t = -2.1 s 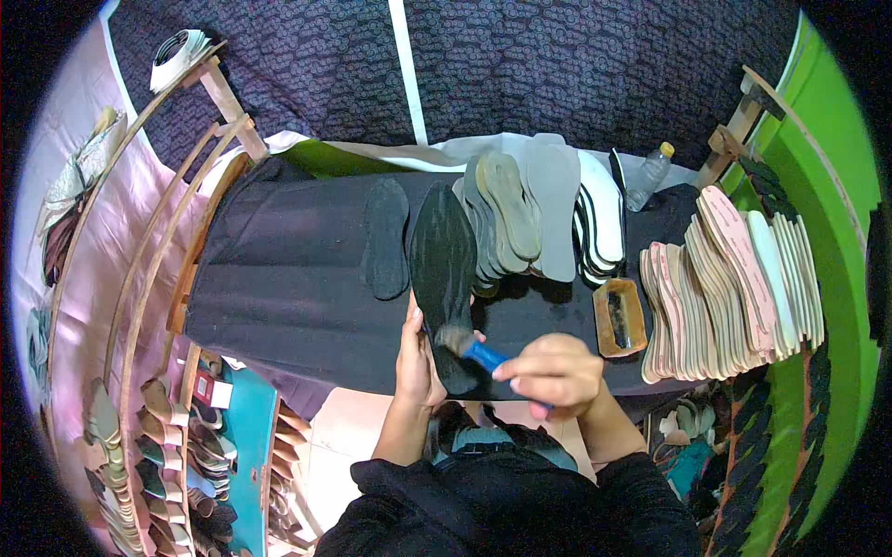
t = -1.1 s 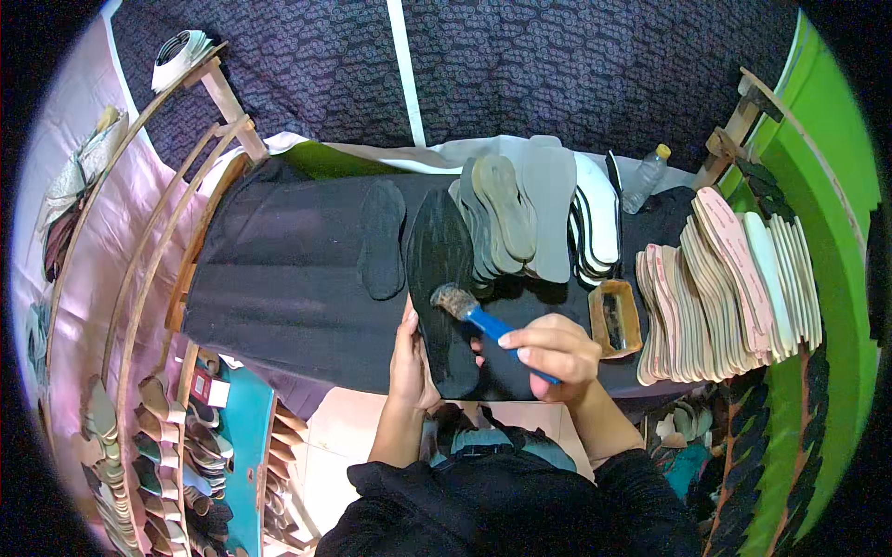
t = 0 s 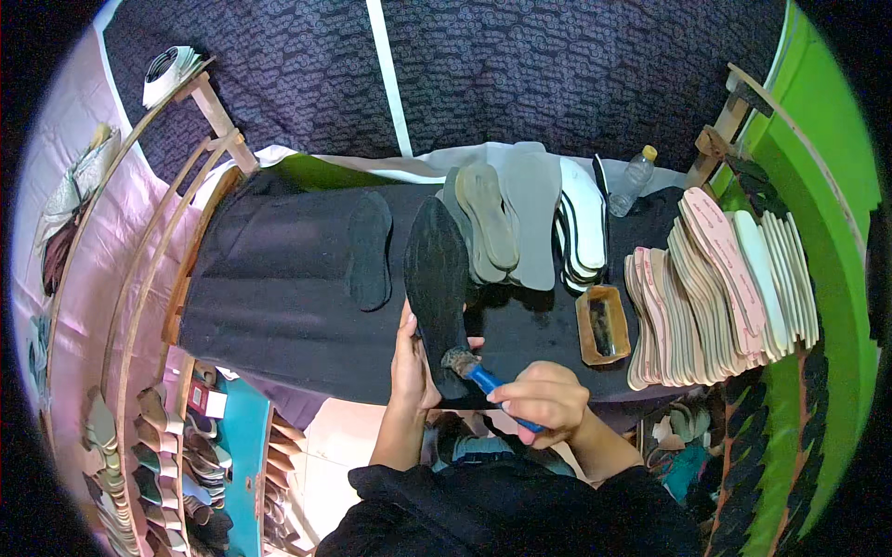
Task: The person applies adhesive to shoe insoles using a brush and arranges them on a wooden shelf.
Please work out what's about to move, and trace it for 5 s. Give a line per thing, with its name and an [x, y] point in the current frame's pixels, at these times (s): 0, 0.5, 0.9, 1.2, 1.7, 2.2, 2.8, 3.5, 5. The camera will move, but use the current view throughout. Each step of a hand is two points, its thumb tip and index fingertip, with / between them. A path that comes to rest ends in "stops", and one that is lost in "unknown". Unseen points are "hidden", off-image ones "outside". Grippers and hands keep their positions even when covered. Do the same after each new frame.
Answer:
black insole: [438, 290] [435, 283] [437, 277] [438, 271] [435, 267] [420, 275] [408, 279] [427, 274] [448, 288]
blue-handled brush: [491, 386] [497, 386] [490, 395] [484, 378] [502, 358] [480, 390] [486, 384] [483, 373] [487, 357]
left hand: [414, 314]/[431, 289] [408, 307]/[418, 281] [412, 300]/[420, 275] [413, 299]/[424, 273] [410, 295]/[422, 268] [395, 299]/[411, 275] [389, 303]/[403, 279] [403, 302]/[416, 276] [411, 311]/[425, 286]
right hand: [513, 439]/[507, 406] [519, 441]/[511, 409] [509, 449]/[504, 423] [504, 435]/[500, 407] [526, 416]/[522, 384] [493, 452]/[494, 423] [511, 419]/[501, 397] [503, 433]/[498, 398] [509, 413]/[508, 383]

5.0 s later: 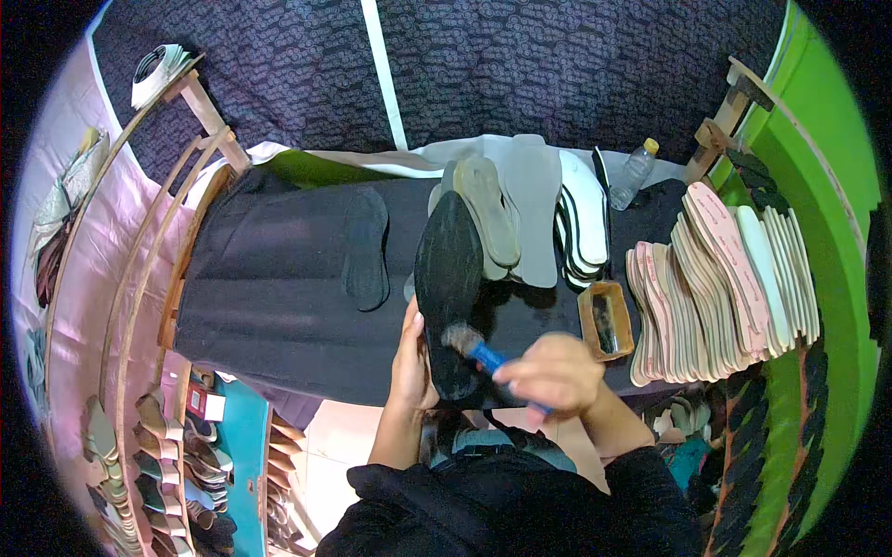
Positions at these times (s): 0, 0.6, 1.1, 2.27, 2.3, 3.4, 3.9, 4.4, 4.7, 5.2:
black insole: [449, 288] [458, 293] [450, 293] [456, 307] [456, 305] [442, 294] [417, 292] [421, 292] [425, 288] [441, 284]
blue-handled brush: [493, 362] [527, 286] [502, 326] [446, 344] [441, 367] [479, 437] [504, 431] [510, 425] [524, 406] [520, 386]
left hand: [412, 313]/[426, 286] [427, 316]/[443, 287] [417, 314]/[435, 285] [401, 322]/[420, 298] [395, 319]/[414, 299] [413, 322]/[422, 289] [393, 320]/[401, 286] [397, 315]/[406, 283] [400, 312]/[412, 282] [416, 311]/[426, 283]
right hand: [517, 419]/[515, 388] [541, 348]/[546, 311] [520, 402]/[527, 367] [489, 390]/[499, 377] [486, 408]/[496, 398] [494, 474]/[499, 461] [521, 462]/[519, 439] [517, 470]/[518, 448] [522, 454]/[528, 432] [513, 437]/[521, 413]

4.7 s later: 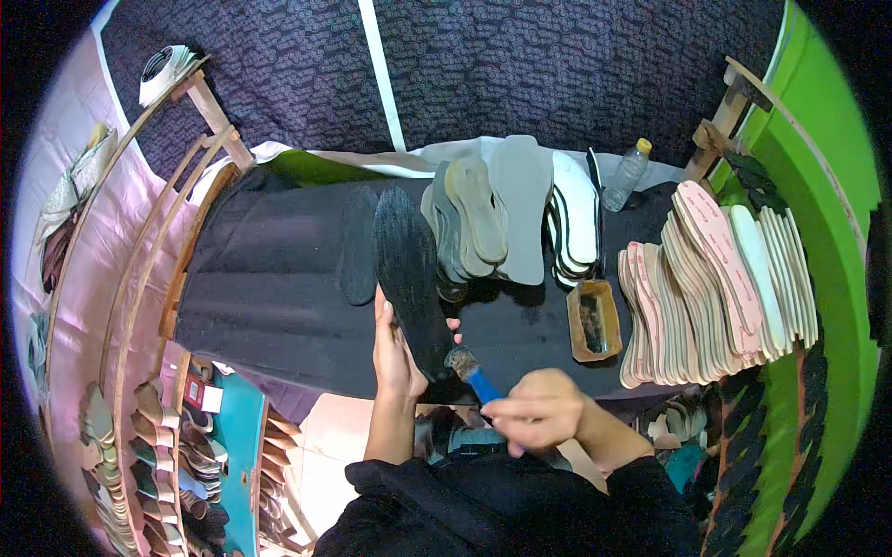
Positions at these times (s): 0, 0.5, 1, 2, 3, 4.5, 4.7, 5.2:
black insole: [411, 281] [427, 278] [415, 281] [450, 286] [632, 474] hidden hidden hidden
blue-handled brush: [486, 391] [478, 372] [475, 393] [602, 344] [592, 334] stops
left hand: [385, 303]/[399, 276] [400, 303]/[412, 277] [391, 299]/[403, 272] [421, 307]/[446, 288] [586, 473]/[618, 435] unknown
right hand: [497, 446]/[503, 425] [487, 428]/[496, 405] [489, 446]/[489, 419] [609, 362]/[610, 347] [510, 531]/[602, 533] unknown

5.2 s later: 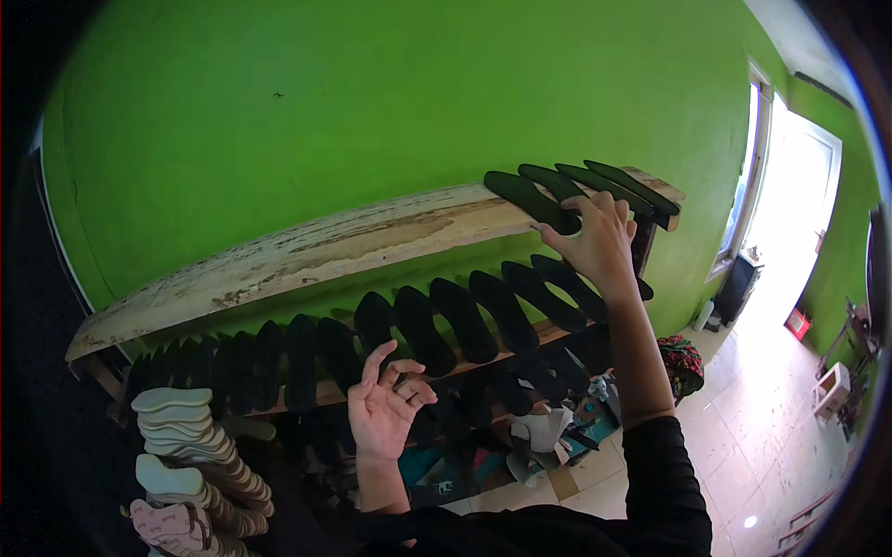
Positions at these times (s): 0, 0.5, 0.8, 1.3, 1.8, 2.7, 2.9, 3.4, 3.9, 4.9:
left hand: [363, 378]/[390, 342] [308, 473]/[329, 452] outside unknown
right hand: [549, 233]/[573, 209] [531, 378]/[531, 366] [474, 426]/[470, 416] outside outside unknown

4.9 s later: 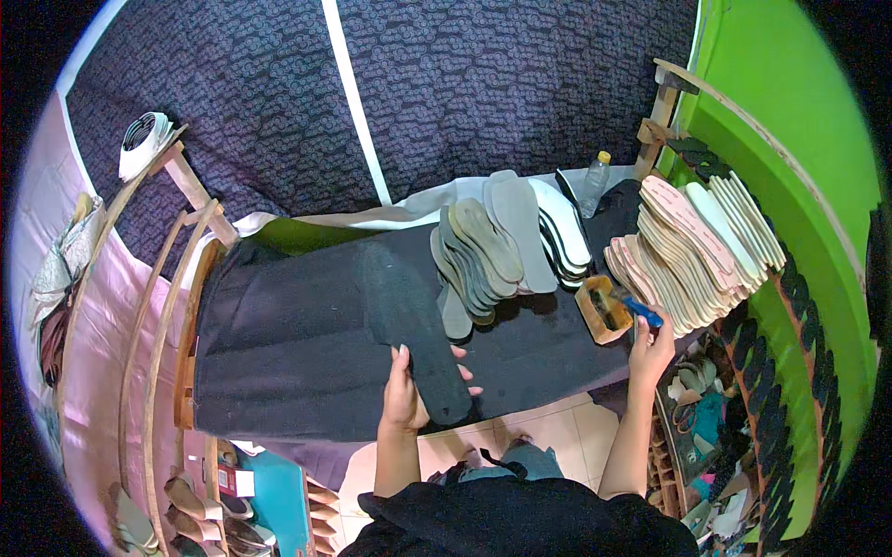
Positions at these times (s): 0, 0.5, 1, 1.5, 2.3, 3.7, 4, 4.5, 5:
blue-handled brush: [631, 305] [576, 283] [495, 303] [484, 314] [504, 329] [525, 320] [494, 372] [499, 335] [503, 343]
black insole: [422, 341] [429, 322] [434, 317] [415, 298] [440, 306] [463, 304] [446, 303] [453, 317] [467, 328]
left hand: [399, 345]/[446, 345] [405, 329]/[467, 335] [407, 330]/[461, 330] [394, 309]/[440, 302] [425, 331]/[441, 303] [444, 331]/[463, 304] [426, 331]/[441, 302] [433, 337]/[454, 313] [449, 351]/[453, 316]
right hand: [644, 316]/[653, 308] [600, 307]/[596, 280] [523, 329]/[518, 299] [513, 341]/[506, 310] [542, 360]/[537, 325] [556, 360]/[549, 332] [515, 404]/[510, 376] [496, 364]/[508, 339] [498, 365]/[506, 348]

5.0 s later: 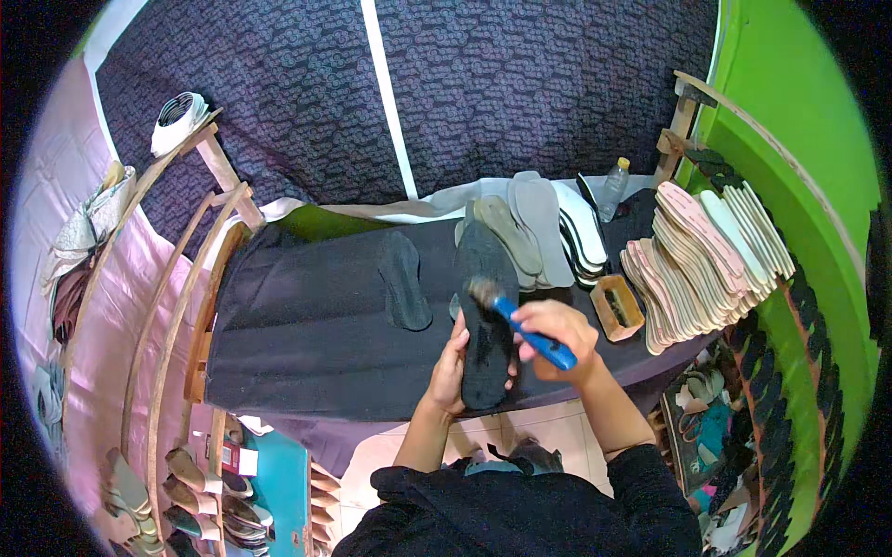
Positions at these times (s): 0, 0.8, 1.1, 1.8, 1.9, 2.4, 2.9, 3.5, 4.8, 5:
blue-handled brush: [521, 320] [535, 298] [540, 282] [524, 268] [529, 256] [490, 308] [507, 300] [543, 249] [548, 313] [549, 278]
black insole: [486, 312] [491, 308] [488, 304] [475, 307] [477, 307] [465, 305] [472, 307] [473, 314] [459, 304] [469, 307]
left hand: [468, 332]/[473, 300] [468, 335]/[459, 294] [467, 331]/[456, 291] [451, 337]/[440, 293] [455, 340]/[445, 296] [443, 333]/[429, 290] [446, 342]/[442, 299] [444, 347]/[440, 304] [435, 340]/[429, 297] [443, 340]/[438, 296]
right hand: [515, 342]/[524, 324] [531, 316]/[534, 296] [534, 300]/[542, 280] [523, 279]/[524, 267] [529, 274]/[531, 252] [490, 337]/[491, 317] [508, 323]/[508, 300] [553, 260]/[551, 245] [556, 325]/[555, 307] [557, 288]/[557, 274]

